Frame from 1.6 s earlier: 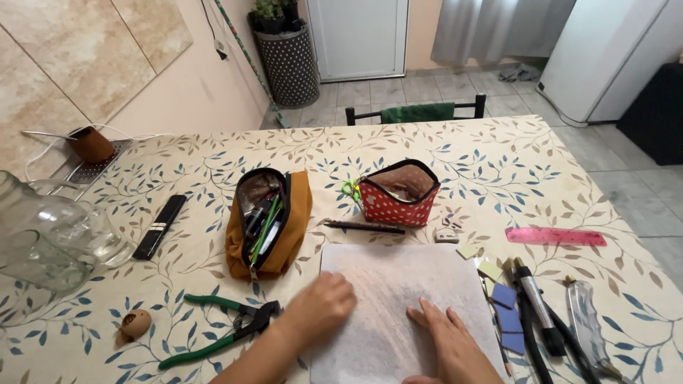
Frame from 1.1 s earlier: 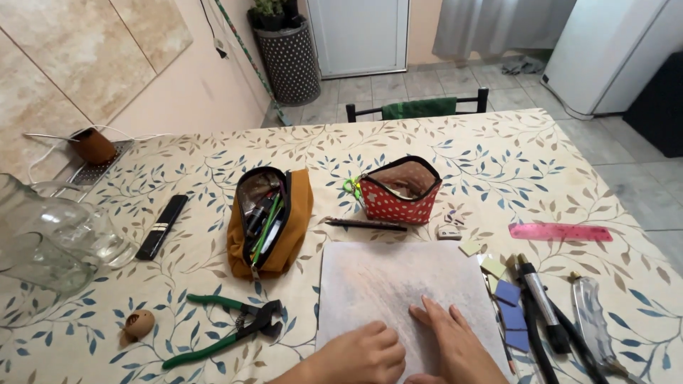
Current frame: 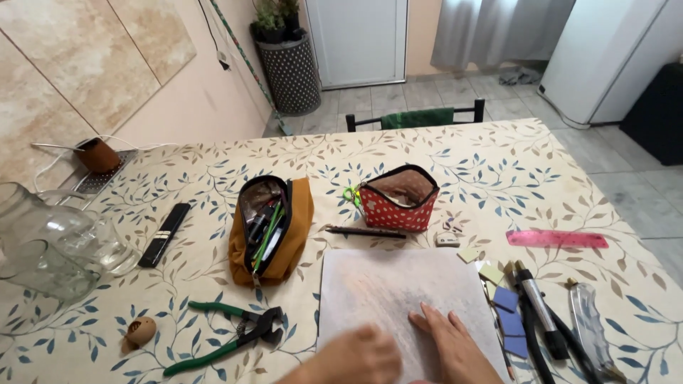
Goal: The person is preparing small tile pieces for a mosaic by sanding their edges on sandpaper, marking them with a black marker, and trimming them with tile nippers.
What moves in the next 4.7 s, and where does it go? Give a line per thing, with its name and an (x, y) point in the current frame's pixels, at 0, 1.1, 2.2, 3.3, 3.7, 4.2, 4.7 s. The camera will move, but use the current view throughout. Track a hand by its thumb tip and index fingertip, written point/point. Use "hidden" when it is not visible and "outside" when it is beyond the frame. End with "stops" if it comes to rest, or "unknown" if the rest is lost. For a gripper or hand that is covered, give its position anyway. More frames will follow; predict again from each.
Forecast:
small blue petal-shaped tile piece: hidden hidden (390, 348) hidden hidden (380, 331) (389, 356)
left hand: (390, 363)/(387, 369) (377, 332)/(374, 338) (392, 348)/(393, 344) (377, 363)/(368, 362) (352, 343)/(356, 345) (380, 330)/(376, 325) (388, 352)/(382, 347)
right hand: (409, 383)/(425, 307) (413, 383)/(424, 307) (409, 347)/(394, 341) outside/(411, 322) outside/(410, 319) (391, 356)/(388, 325) (396, 356)/(388, 350)

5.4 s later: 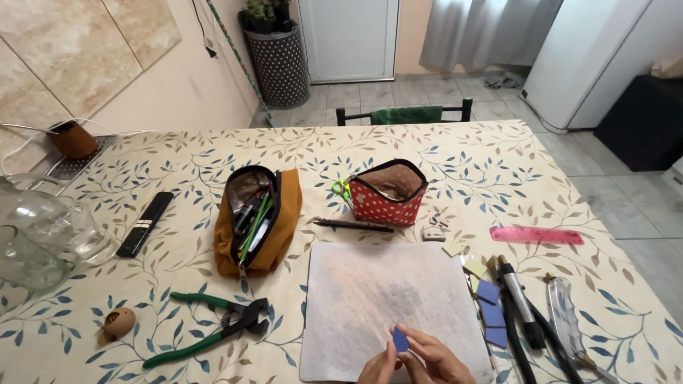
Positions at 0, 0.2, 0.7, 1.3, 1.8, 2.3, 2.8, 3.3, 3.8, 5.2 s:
small blue petal-shaped tile piece: (400, 340) (402, 343) (395, 353) hidden hidden hidden hidden hidden hidden (393, 362)
left hand: (391, 355)/(397, 339) (400, 375)/(400, 350) (386, 344)/(386, 315) (421, 379)/(389, 375) (398, 370)/(376, 368) (353, 321)/(355, 326) (328, 293)/(334, 303) (402, 357)/(391, 364) (341, 304)/(348, 316) (392, 359)/(397, 353)
right hand: (406, 360)/(402, 340) (410, 367)/(400, 345) (399, 362)/(402, 354) outside/(411, 326) (412, 372)/(412, 326) (413, 374)/(412, 327) (406, 364)/(410, 322) (422, 356)/(413, 326) (407, 373)/(414, 325) (404, 362)/(396, 351)

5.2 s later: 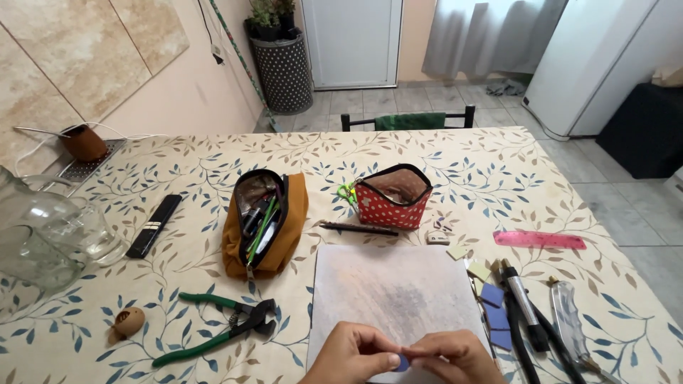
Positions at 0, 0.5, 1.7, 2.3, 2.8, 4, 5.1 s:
small blue petal-shaped tile piece: (401, 363) (409, 366) (400, 356) (407, 348) (401, 343) (396, 341) (405, 259)
left hand: (401, 360)/(405, 353) (409, 373)/(409, 346) (401, 357)/(387, 356) (312, 329)/(335, 339) (392, 341)/(390, 341) (386, 334)/(389, 348) (404, 266)/(404, 244)
right hand: (412, 363)/(403, 352) (413, 379)/(412, 354) (404, 365)/(405, 348) (406, 357)/(412, 345) (397, 353)/(412, 348) (394, 351)/(405, 349) (410, 269)/(409, 255)

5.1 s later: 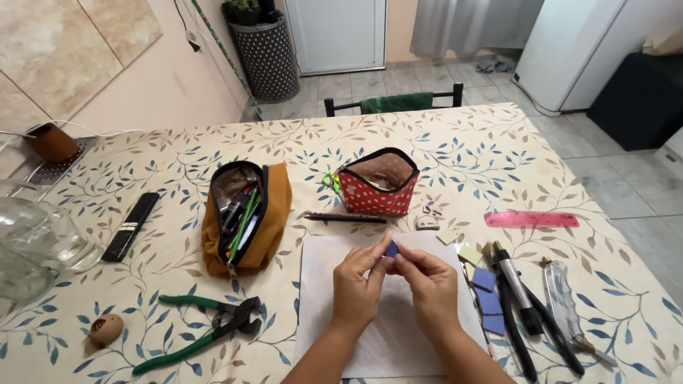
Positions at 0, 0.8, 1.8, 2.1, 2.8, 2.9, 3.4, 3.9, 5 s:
left hand: (390, 258)/(389, 234) (388, 259)/(382, 260) (391, 258)/(387, 244) (383, 293)/(388, 284) (403, 323)/(395, 327) (349, 281)/(354, 286) (371, 301)/(370, 304) unknown
right hand: (397, 259)/(396, 245) (397, 261)/(397, 253) (394, 264)/(397, 258) (408, 365)/(413, 281) (418, 330)/(417, 281) (415, 341)/(416, 284) (407, 340)/(415, 284) (414, 337)/(418, 285) (418, 338)/(417, 285)

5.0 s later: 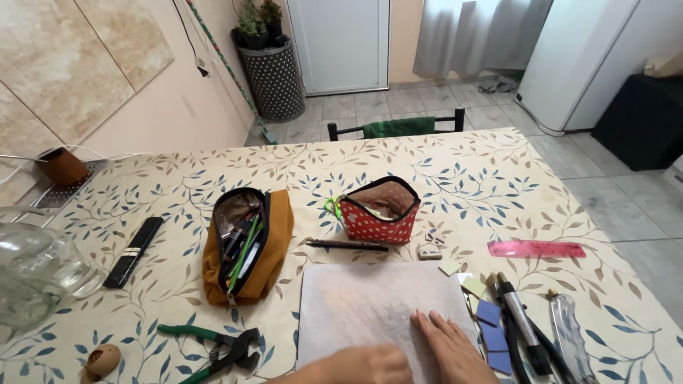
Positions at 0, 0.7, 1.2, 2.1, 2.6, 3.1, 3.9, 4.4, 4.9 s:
small blue petal-shaped tile piece: hidden hidden (392, 341) (391, 354) (394, 349) (390, 349) (397, 348) (397, 352) (400, 359)
left hand: (404, 374)/(393, 377) (357, 304)/(366, 290) (386, 341)/(390, 299) (388, 355)/(385, 306) (388, 350)/(393, 338) (383, 345)/(387, 340) outside/(387, 343) outside/(393, 356) (400, 362)/(401, 359)
right hand: (422, 373)/(420, 316) (417, 380)/(418, 312) (389, 352)/(395, 331) (393, 362)/(392, 349) (391, 362)/(401, 355) (390, 366)/(398, 337) (395, 364)/(395, 336) (394, 366)/(394, 339) (393, 365)/(400, 351)

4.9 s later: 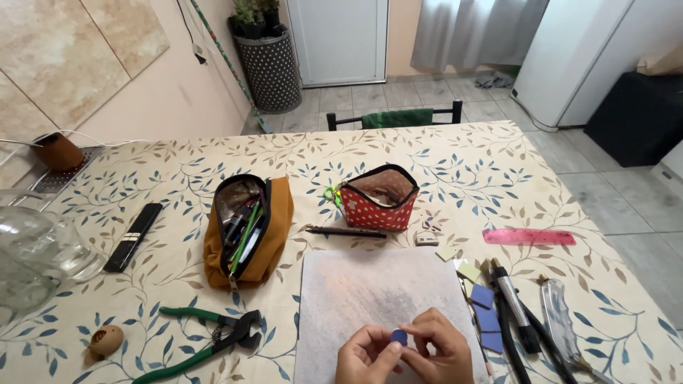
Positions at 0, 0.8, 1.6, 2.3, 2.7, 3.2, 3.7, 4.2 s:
left hand: (399, 341)/(400, 339) (397, 349)/(397, 340) (378, 357)/(393, 357) (378, 366)/(387, 361) (370, 360)/(369, 362) (354, 325)/(352, 327) (349, 335)/(356, 330) (371, 349)/(366, 352)
right hand: (393, 343)/(400, 329) (389, 350)/(400, 345) (411, 331)/(402, 304) (410, 335)/(398, 305) stops

